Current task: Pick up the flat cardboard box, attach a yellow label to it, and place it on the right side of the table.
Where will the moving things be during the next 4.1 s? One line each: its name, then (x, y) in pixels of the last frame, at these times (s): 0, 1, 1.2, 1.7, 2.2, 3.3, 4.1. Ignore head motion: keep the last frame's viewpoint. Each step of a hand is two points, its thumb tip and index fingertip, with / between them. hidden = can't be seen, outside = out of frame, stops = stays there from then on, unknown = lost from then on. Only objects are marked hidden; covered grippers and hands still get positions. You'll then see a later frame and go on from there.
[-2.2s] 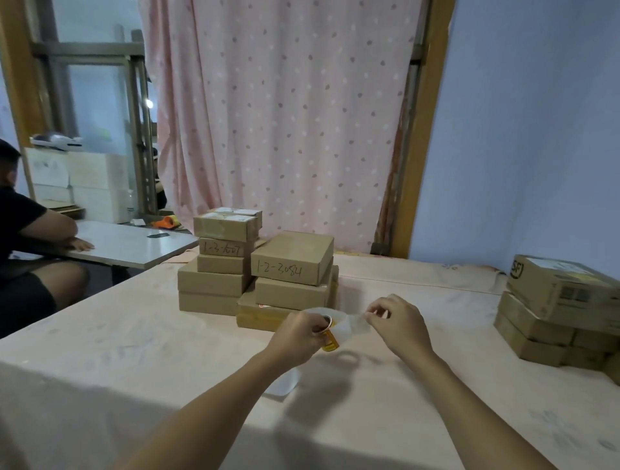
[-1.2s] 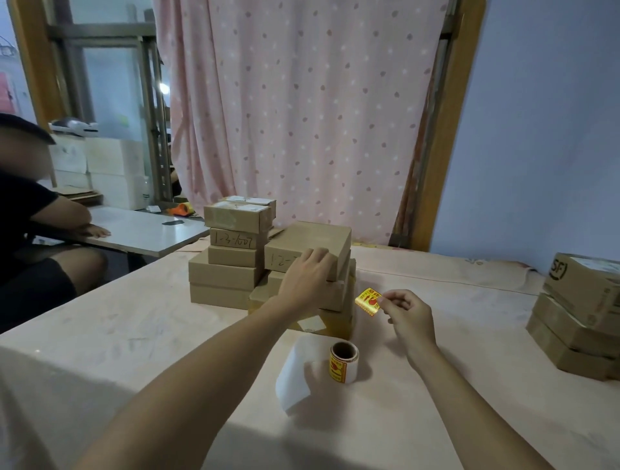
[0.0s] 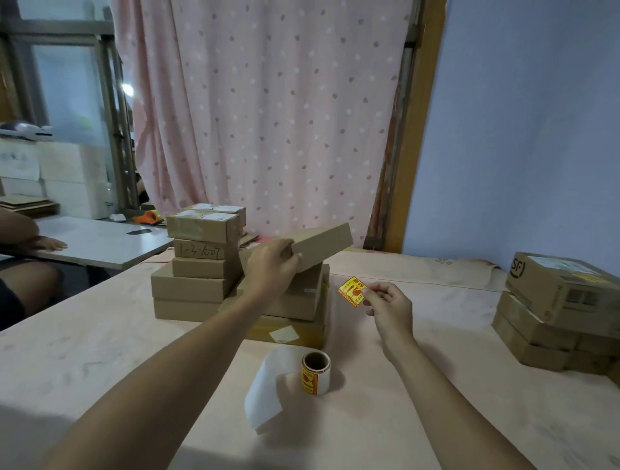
flat cardboard box with plain top: (298, 249) (299, 243) (299, 244) (344, 236) (432, 309) (435, 331) (457, 341)
yellow fragile label: (354, 291) (340, 228) (345, 230) (366, 251) (443, 306) (446, 328) (458, 329)
left hand: (300, 253)/(294, 238) (246, 198)/(253, 207) (267, 238)/(258, 220) (308, 227)/(294, 224) (388, 279)/(377, 287) (395, 304)/(381, 312) (400, 307)/(379, 304)
right hand: (366, 291)/(367, 288) (350, 228)/(353, 224) (354, 231)/(357, 227) (369, 243)/(375, 239) (444, 296)/(446, 289) (476, 338)/(481, 338) (505, 351)/(501, 359)

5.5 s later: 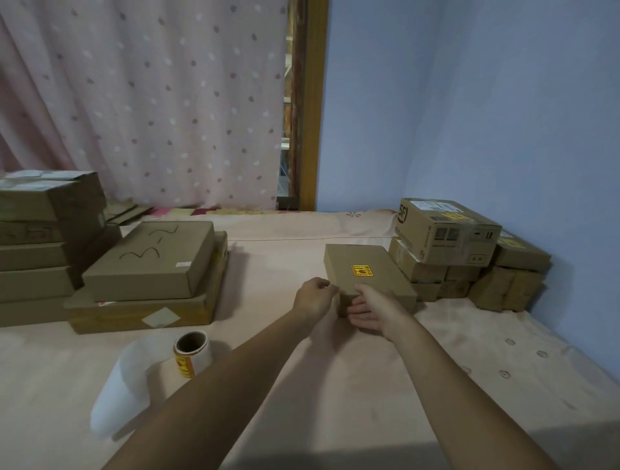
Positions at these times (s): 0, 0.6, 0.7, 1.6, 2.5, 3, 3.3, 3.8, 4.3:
flat cardboard box marked 3-2: (153, 259) (153, 259) (153, 259) (139, 249) (267, 267) (314, 333) (299, 364) (297, 388) (287, 387)
left hand: (334, 285)/(331, 285) (183, 247)/(187, 245) (147, 249)/(151, 247) (118, 261)/(91, 273) (204, 249)/(199, 241) (248, 284)/(245, 291) (244, 301)/(240, 307) (258, 330)/(249, 329) (182, 345)/(192, 341)
right hand: (356, 289)/(352, 307) (235, 249)/(237, 265) (208, 249)/(212, 263) (181, 270)/(194, 265) (335, 232)/(343, 243) (358, 315)/(362, 321) (354, 348)/(362, 348) (352, 358)/(359, 358) (287, 305)/(286, 306)

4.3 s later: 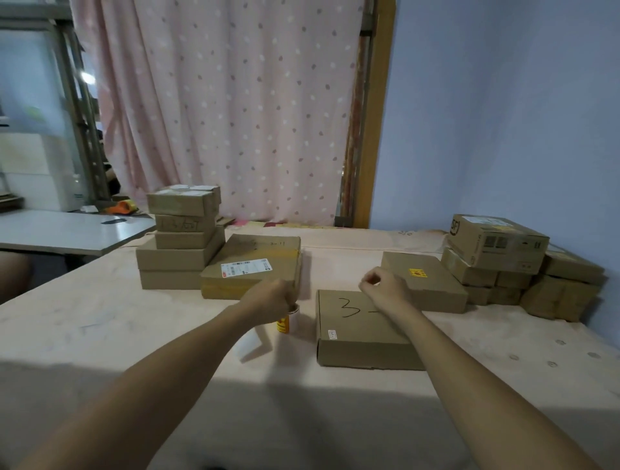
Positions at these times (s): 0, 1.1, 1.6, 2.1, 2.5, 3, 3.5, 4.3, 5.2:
roll of yellow labels with backing strip: (287, 319) (285, 267) (280, 271) (274, 271) (267, 274) (263, 280) (264, 297) (269, 315) (269, 315)
yellow fragile label: hidden hidden hidden hidden hidden (274, 275) (300, 269) (334, 282) (390, 320)
left hand: (286, 304)/(292, 303) (287, 272)/(291, 265) (283, 279)/(284, 273) (277, 279)/(277, 275) (272, 279)/(271, 279) (268, 283)/(265, 281) (262, 298)/(264, 301) (307, 279)/(307, 285) (383, 318)/(382, 313)
right hand: (362, 283)/(361, 283) (290, 277)/(299, 265) (287, 271)/(291, 261) (274, 273)/(281, 268) (271, 273)/(275, 270) (279, 269)/(279, 271) (312, 270)/(308, 269) (343, 280)/(343, 274) (388, 314)/(385, 310)

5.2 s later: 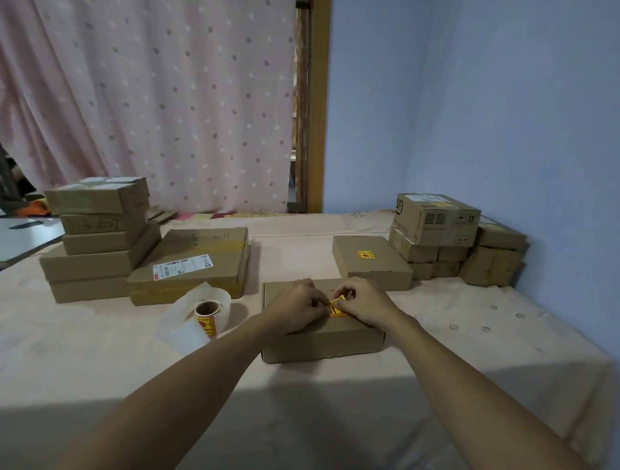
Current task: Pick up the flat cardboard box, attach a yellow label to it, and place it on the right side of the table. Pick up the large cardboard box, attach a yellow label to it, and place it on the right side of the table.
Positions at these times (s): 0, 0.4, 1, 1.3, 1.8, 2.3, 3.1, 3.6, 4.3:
flat cardboard box marked 3-2: (323, 321) (323, 321) (312, 319) (306, 289) (332, 256) (369, 251) (376, 246) stops
yellow fragile label: (336, 307) (336, 308) (330, 308) (324, 282) (341, 251) (362, 247) (370, 240) stops
left hand: (329, 305)/(330, 300) (327, 307)/(326, 299) (266, 299)/(261, 306) (254, 274)/(258, 279) (289, 244)/(273, 248) (361, 259)/(347, 258) (366, 259)/(359, 250) (344, 263)/(337, 253) (153, 274)/(148, 277)
right hand: (335, 300)/(333, 296) (339, 302)/(340, 300) (355, 297)/(356, 304) (350, 276)/(351, 280) (367, 258)/(371, 263) (377, 258)/(385, 270) (383, 260)/(377, 276) (346, 271)/(339, 278) (235, 264)/(242, 269)

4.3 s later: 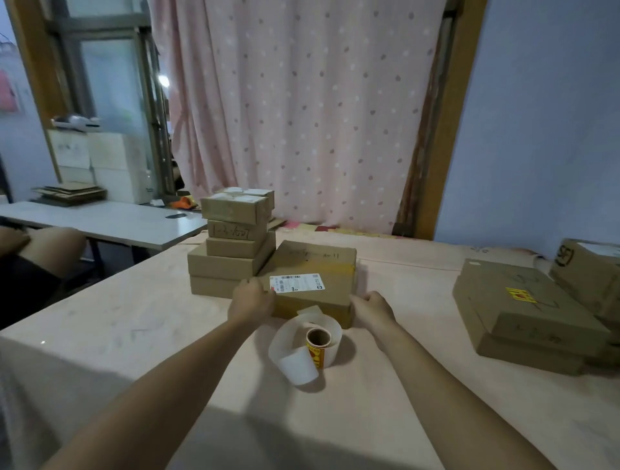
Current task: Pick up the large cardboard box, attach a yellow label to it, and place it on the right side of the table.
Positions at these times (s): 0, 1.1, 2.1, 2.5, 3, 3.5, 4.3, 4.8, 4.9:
roll of yellow labels with backing strip: (319, 348) (319, 348) (314, 356) (321, 348) (339, 295) (328, 290) (304, 291) (296, 314) (298, 319)
large cardboard box with yellow tape: (308, 281) (377, 259) (406, 323) (411, 323) stops
left hand: (271, 289)/(266, 290) (331, 279)/(314, 285) (320, 353)/(324, 344) (319, 339)/(312, 345) (341, 281)/(334, 295) (321, 304)/(325, 296) (306, 298)/(306, 295) (284, 317)/(284, 319) (288, 322)/(289, 324)
right hand: (350, 294)/(354, 301) (422, 304)/(427, 296) (480, 349)/(479, 340) (420, 329)/(415, 320) (332, 302)/(343, 282) (329, 296)/(334, 276) (313, 286)/(313, 281) (356, 295)/(351, 295) (360, 298)/(356, 295)

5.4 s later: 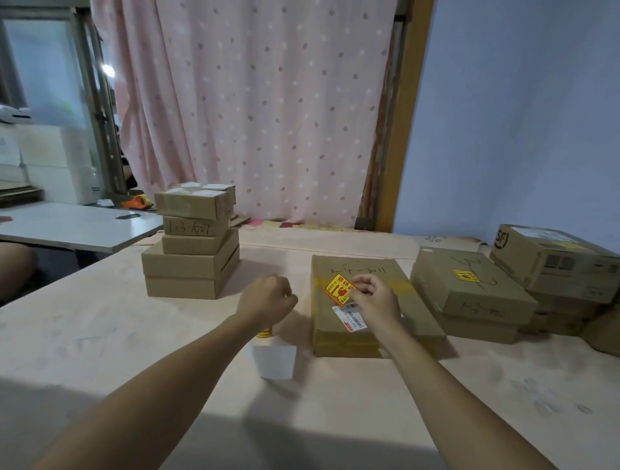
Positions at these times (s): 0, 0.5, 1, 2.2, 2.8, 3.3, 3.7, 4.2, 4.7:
large cardboard box with yellow tape: (371, 305) (371, 305) (371, 305) (359, 257) (457, 257) (465, 262) (469, 262) stops
yellow fragile label: (340, 290) (382, 301) (381, 308) (373, 266) (487, 255) (497, 256) (506, 257) (512, 256) (519, 258)
left hand: (290, 296)/(287, 302) (363, 296)/(364, 297) (368, 310)/(370, 298) (314, 268)/(311, 273) (423, 255)/(413, 260) (436, 250)/(421, 255) (445, 253)/(428, 254) (452, 257)/(432, 256) (423, 257)/(410, 252)
right hand: (351, 289)/(352, 280) (388, 294)/(386, 287) (382, 303)/(381, 297) (415, 277)/(422, 275) (542, 264)/(551, 265) (552, 269)/(557, 272) (563, 271)/(565, 275) (543, 262)/(555, 257) (473, 256)/(473, 248)

